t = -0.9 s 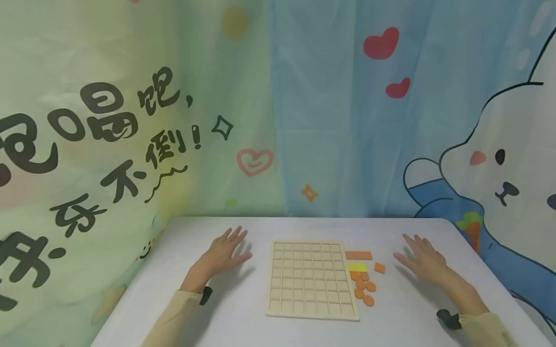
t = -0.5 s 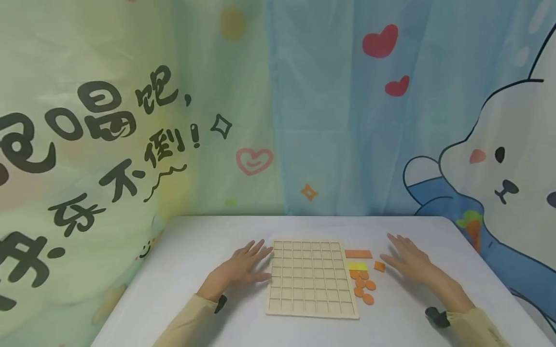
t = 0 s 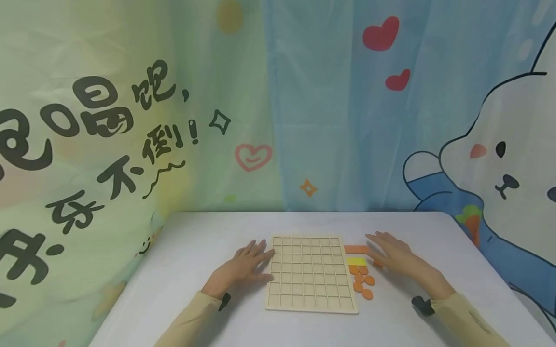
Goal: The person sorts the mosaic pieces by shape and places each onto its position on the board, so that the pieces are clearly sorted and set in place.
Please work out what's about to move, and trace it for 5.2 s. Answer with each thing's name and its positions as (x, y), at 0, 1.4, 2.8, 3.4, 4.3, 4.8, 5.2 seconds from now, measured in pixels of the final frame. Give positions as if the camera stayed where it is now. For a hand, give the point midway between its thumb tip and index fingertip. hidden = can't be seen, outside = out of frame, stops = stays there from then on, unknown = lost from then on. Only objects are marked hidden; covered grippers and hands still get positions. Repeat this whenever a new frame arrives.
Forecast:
orange square tile: (365, 249) (365, 249) (342, 252) (338, 256) stops
right hand: (371, 243) (368, 250) (343, 253) (340, 257) (343, 257) (344, 257) (349, 252)

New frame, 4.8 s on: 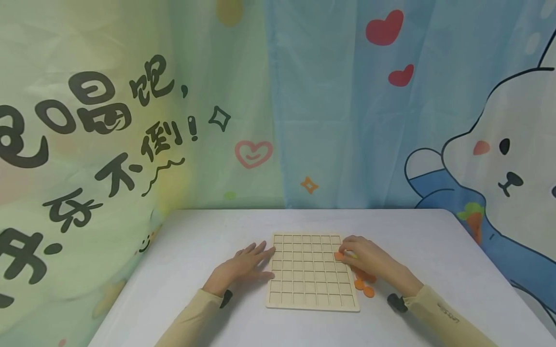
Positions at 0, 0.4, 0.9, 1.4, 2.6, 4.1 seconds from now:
right hand: (345, 255) (350, 251) (361, 246) (367, 248) (368, 244) (353, 246)

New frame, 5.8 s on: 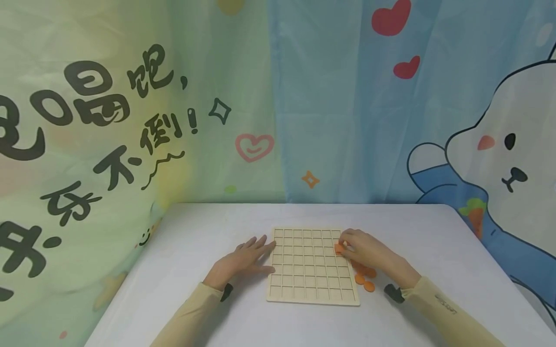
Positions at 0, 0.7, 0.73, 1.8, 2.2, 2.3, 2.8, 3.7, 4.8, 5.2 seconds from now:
right hand: (343, 247) (338, 249) (338, 249) (336, 250) (338, 250) (339, 250) (344, 245) (353, 239) stops

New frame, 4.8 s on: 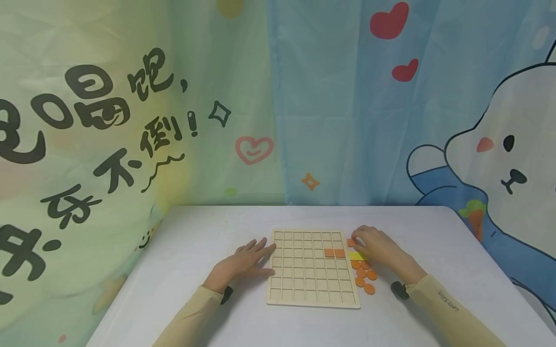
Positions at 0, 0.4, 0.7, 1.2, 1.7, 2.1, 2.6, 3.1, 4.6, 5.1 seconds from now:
orange square tile: (352, 242) (351, 242) (350, 241) (349, 241) (345, 243) (339, 245) (331, 248) (324, 251) (320, 252) (320, 252)
right hand: (356, 241) (355, 241) (355, 241) (353, 241) (348, 242) (344, 244) (336, 248) (330, 251) stops

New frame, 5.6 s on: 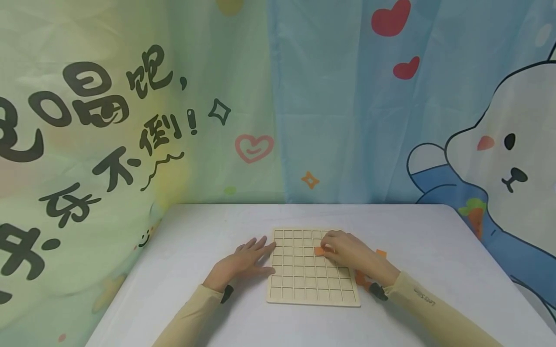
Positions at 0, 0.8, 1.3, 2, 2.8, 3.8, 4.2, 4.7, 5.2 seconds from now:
right hand: (329, 250) (330, 249) (340, 246) (353, 249) stops

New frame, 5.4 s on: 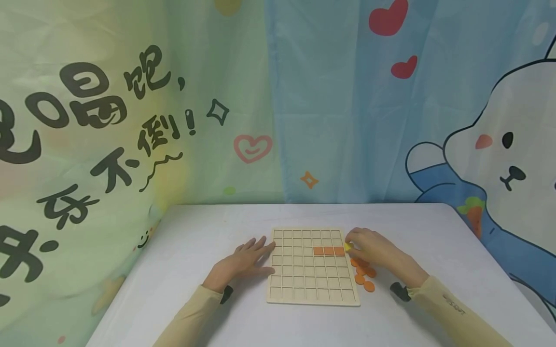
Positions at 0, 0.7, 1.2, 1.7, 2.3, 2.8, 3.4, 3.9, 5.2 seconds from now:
yellow square tile: (347, 247) (344, 247) (340, 248) (335, 248) (328, 249) (322, 248) (310, 250) stops
right hand: (352, 246) (347, 247) (344, 248) (339, 248) (333, 248) (327, 247) (315, 249) stops

